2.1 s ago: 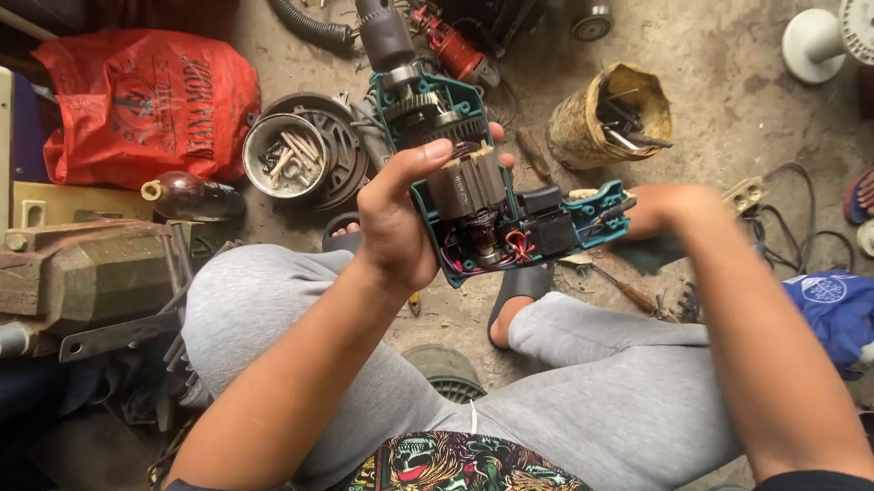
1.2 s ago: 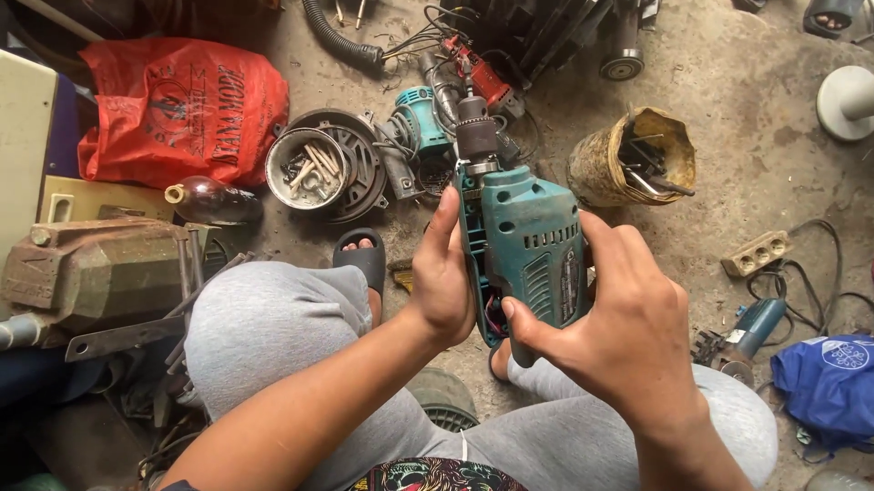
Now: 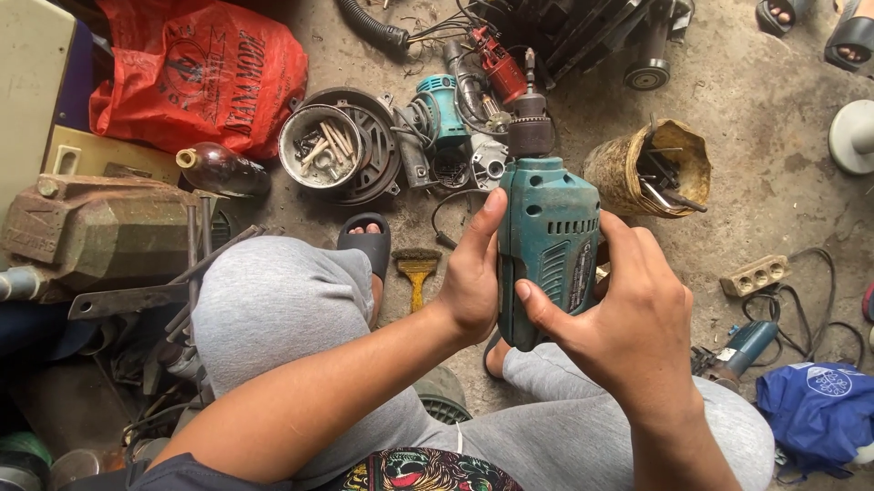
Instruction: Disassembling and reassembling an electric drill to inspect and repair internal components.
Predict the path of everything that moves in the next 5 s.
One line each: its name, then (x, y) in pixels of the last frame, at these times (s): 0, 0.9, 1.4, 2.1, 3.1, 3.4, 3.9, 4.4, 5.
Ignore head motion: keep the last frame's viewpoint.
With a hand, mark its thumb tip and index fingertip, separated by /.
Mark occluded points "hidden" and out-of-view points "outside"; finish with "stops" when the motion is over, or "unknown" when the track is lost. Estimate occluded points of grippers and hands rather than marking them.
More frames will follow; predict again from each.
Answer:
teal electric drill body with motor and chuck: (535, 245) (532, 249) (532, 253) (534, 253) (523, 237) (519, 232) (541, 231) (541, 230) (517, 229)
teal drill housing cover half: (554, 251) (551, 254) (546, 257) (548, 257) (530, 246) (521, 243) (538, 239) (539, 241) (521, 236)
left hand: (489, 200)/(554, 191) (493, 201)/(553, 200) (541, 237)/(552, 197) (518, 216)/(552, 194) (532, 218)/(552, 197) (532, 206)/(555, 175) (529, 195)/(572, 168) (539, 206)/(560, 153) (538, 205)/(550, 173)
right hand: (520, 287)/(595, 217) (520, 289)/(588, 220) (519, 296)/(580, 223) (522, 292)/(579, 223) (641, 288)/(610, 262) (711, 313)/(639, 284) (700, 349)/(639, 330) (692, 356)/(636, 329) (613, 348)/(616, 297)

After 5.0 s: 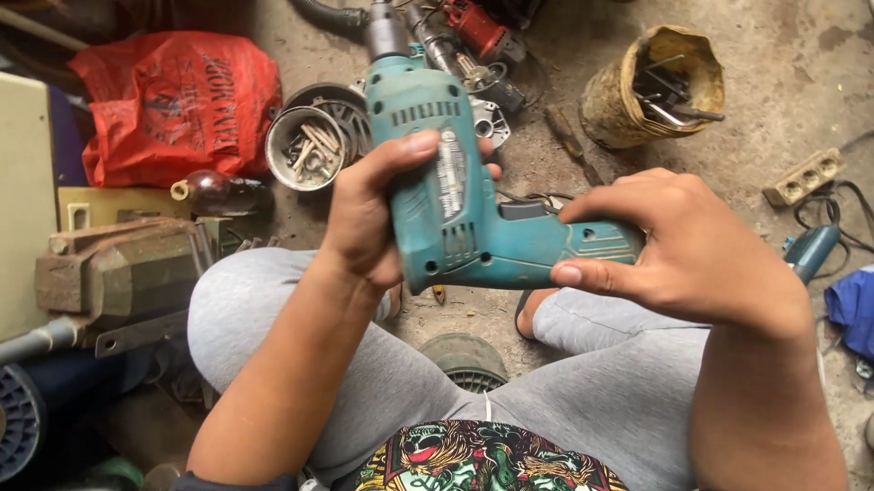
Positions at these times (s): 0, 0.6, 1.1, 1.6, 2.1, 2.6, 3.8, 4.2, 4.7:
teal electric drill body with motor and chuck: (437, 177) (458, 182) (469, 182) (463, 175) (466, 173) (458, 176) (411, 177) (421, 174) (428, 174)
teal drill housing cover half: (442, 184) (470, 192) (486, 188) (479, 178) (482, 175) (474, 178) (426, 179) (435, 176) (439, 178)
left hand: (427, 145)/(465, 111) (449, 175)/(481, 136) (470, 185)/(481, 135) (464, 170)/(470, 126) (463, 172)/(468, 124) (461, 171)/(466, 110) (385, 155)/(442, 109) (374, 133)/(448, 109) (383, 142)/(450, 105)
right hand: (567, 280)/(571, 227) (557, 296)/(586, 236) (501, 273)/(530, 195) (499, 278)/(525, 179) (502, 290)/(529, 176) (473, 283)/(503, 110) (466, 269)/(463, 125) (484, 216)/(471, 151) (475, 260)/(454, 160)

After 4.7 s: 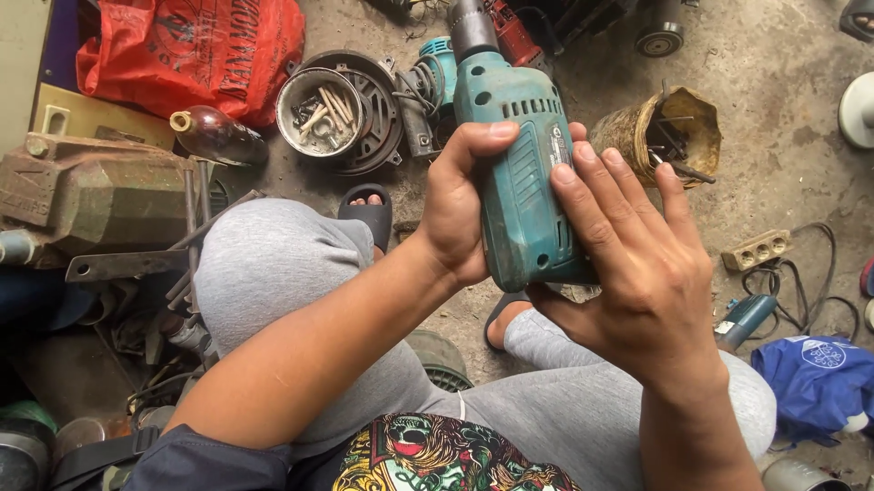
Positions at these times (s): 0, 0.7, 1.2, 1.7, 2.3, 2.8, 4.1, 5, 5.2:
teal electric drill body with motor and chuck: (519, 175) (515, 176) (520, 176) (520, 176) (541, 208) (528, 208) (550, 217) (551, 222) (552, 225)
teal drill housing cover half: (530, 181) (526, 183) (531, 183) (531, 183) (560, 214) (571, 218) (752, 225) (767, 225) (763, 222)
left hand: (497, 131)/(559, 113) (504, 140)/(578, 118) (523, 144)/(575, 125) (526, 155)/(575, 116) (533, 164)/(582, 154) (492, 139)/(581, 154) (471, 127)/(553, 130) (477, 133)/(557, 114) (479, 135)/(552, 113)
right hand: (528, 270)/(558, 168) (533, 226)/(539, 181) (531, 216)/(546, 172) (528, 219)/(544, 182) (515, 269)/(590, 152) (530, 246)/(584, 165) (794, 250)/(743, 152) (790, 249)/(732, 149) (787, 246)/(731, 149)

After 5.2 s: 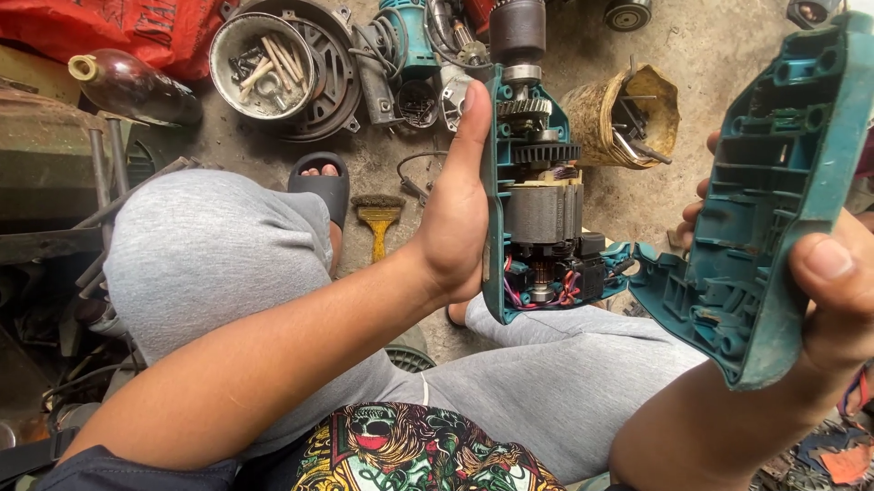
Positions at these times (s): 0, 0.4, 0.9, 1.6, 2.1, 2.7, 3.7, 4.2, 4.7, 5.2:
teal electric drill body with motor and chuck: (542, 211) (545, 215) (545, 214) (551, 209) (527, 203) (520, 200) (532, 187) (526, 183) (527, 174) (511, 168)
teal drill housing cover half: (765, 218) (743, 213) (711, 219) (631, 208) (589, 195) (574, 191) (557, 189) (543, 183) (542, 177) (528, 177)
left hand: (469, 101)/(545, 81) (472, 104)/(536, 79) (463, 109)/(505, 77) (464, 107)/(552, 79) (466, 99)/(570, 104) (473, 105)/(570, 113) (482, 107)/(567, 118) (559, 159)/(576, 128) (544, 141)/(561, 125) (502, 94)/(544, 107)
right hand: (801, 248)/(730, 135) (770, 247)/(713, 133) (734, 254)/(687, 136) (620, 256)/(619, 196) (557, 232)/(593, 154) (529, 220)/(591, 135) (510, 216)/(568, 132) (535, 212)/(615, 108) (552, 223)/(617, 82) (639, 188)/(588, 229)

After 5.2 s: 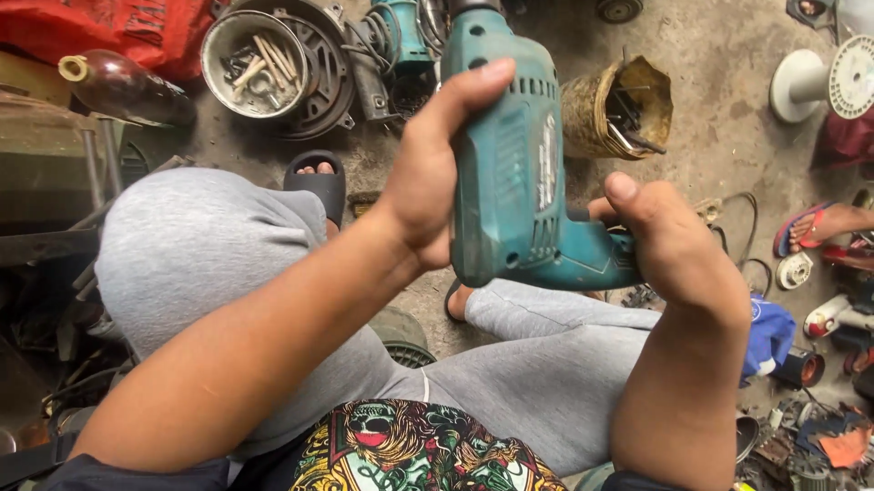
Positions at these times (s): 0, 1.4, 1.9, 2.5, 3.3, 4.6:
teal electric drill body with motor and chuck: (505, 161) (504, 155) (515, 166) (514, 169) (523, 209) (563, 210)
teal drill housing cover half: (522, 169) (520, 160) (531, 174) (528, 180) (515, 226) (553, 223)
left hand: (492, 82)/(536, 97) (509, 85)/(534, 115) (528, 106)/(561, 134) (515, 111)/(542, 119) (528, 186)/(627, 153) (554, 159)/(602, 133)
right hand: (635, 178)/(584, 222) (575, 160)/(565, 242) (538, 311)/(521, 255) (536, 315)/(555, 229) (545, 351)/(544, 304) (567, 284)/(539, 273)

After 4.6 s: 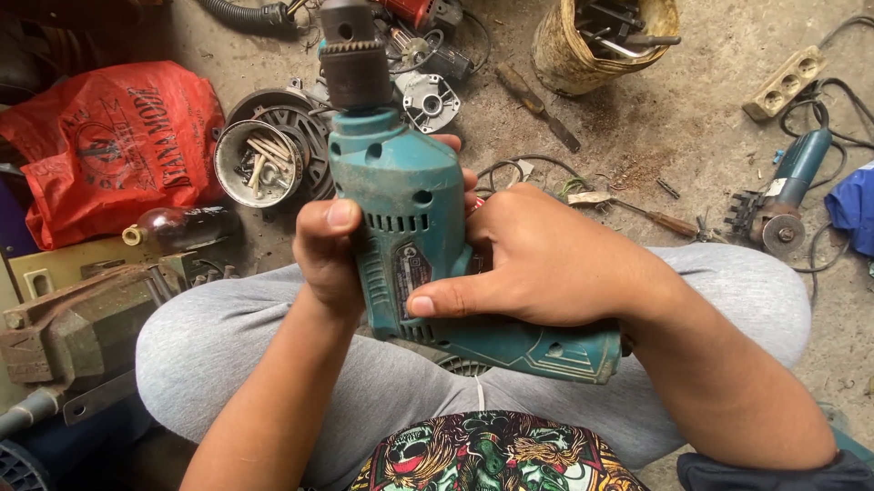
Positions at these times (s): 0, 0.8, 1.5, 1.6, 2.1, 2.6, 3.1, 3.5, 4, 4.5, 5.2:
teal electric drill body with motor and chuck: (412, 232) (414, 236) (453, 244) (452, 241) (455, 239) (454, 239) (452, 226) (453, 227) (399, 199) (328, 186) (344, 193)
teal drill housing cover half: (406, 248) (396, 244) (434, 249) (434, 246) (435, 243) (437, 244) (435, 230) (431, 223) (383, 200) (316, 195) (336, 208)
left hand: (343, 212)/(440, 131) (343, 163)/(406, 170) (396, 172)/(442, 177) (395, 168)/(441, 172) (391, 152)/(387, 125) (383, 163)/(395, 135) (399, 160)/(433, 131) (453, 189)/(459, 138) (395, 159)/(351, 127) (312, 151)/(233, 144) (291, 161)/(291, 116)
right hand: (423, 305)/(448, 285) (445, 201)/(420, 229) (476, 150)/(423, 148) (467, 148)/(420, 148) (461, 148)/(430, 137) (444, 166)/(438, 139) (437, 167)/(458, 118) (462, 153)/(468, 104) (429, 272)/(431, 188) (416, 279)/(414, 236) (492, 253)/(491, 200)

